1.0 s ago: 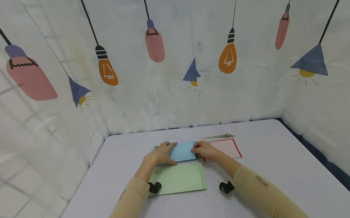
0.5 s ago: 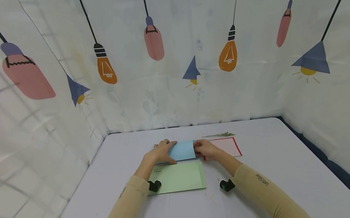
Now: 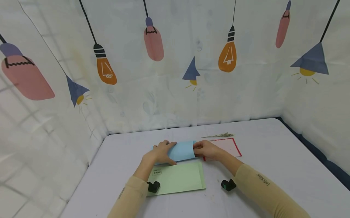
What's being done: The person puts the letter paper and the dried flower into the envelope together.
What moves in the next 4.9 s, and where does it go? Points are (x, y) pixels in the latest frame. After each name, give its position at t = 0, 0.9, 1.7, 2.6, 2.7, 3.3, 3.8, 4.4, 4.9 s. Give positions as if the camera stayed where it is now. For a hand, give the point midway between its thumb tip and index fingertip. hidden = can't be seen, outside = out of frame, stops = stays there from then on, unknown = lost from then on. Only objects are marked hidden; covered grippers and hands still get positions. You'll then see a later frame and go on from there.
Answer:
right hand: (188, 151) (188, 150) (192, 148) (205, 146) (206, 145) (211, 144) (210, 145) (219, 143) (225, 145)

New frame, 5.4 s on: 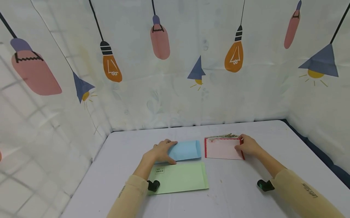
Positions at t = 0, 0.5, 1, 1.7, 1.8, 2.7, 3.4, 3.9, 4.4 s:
pink letter paper with red border: (224, 148) (223, 146) (218, 140) (207, 145) (207, 145) (216, 146) (216, 149) (214, 149) (207, 149)
right hand: (233, 145) (234, 139) (231, 135) (220, 139) (220, 139) (229, 139) (226, 142) (224, 141) (218, 142)

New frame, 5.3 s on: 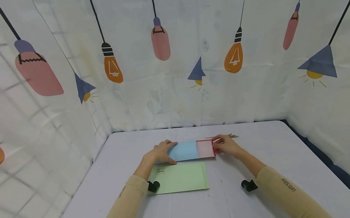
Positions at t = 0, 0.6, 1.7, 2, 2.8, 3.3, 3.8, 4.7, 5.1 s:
right hand: (208, 144) (207, 143) (206, 144) (206, 144) (206, 146) (207, 145) (202, 146) (194, 148) (192, 148)

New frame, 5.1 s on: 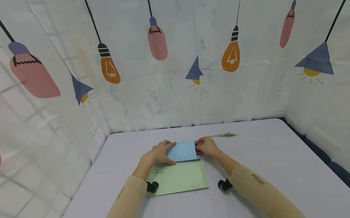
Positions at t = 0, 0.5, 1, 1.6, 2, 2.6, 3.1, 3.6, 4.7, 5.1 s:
right hand: (190, 148) (190, 148) (199, 147) (215, 138) (218, 136) (218, 135) (223, 137) (226, 137) (227, 140) (226, 144)

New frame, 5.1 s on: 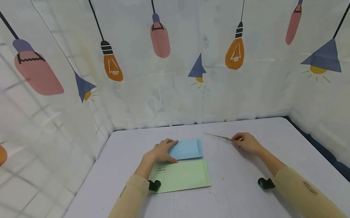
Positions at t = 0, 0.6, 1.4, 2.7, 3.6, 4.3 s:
dried flower sprig: (220, 137) (219, 143) (217, 145) (214, 145) (201, 147) (201, 149)
right hand: (229, 142) (230, 147) (226, 149) (222, 149) (207, 150) (204, 151)

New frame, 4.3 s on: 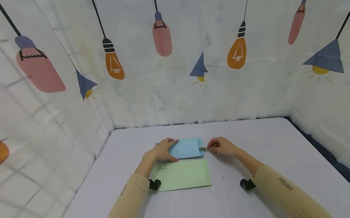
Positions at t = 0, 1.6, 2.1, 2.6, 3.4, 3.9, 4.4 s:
right hand: (205, 151) (200, 152) (197, 152) (195, 151) (194, 147) (196, 148) (204, 151)

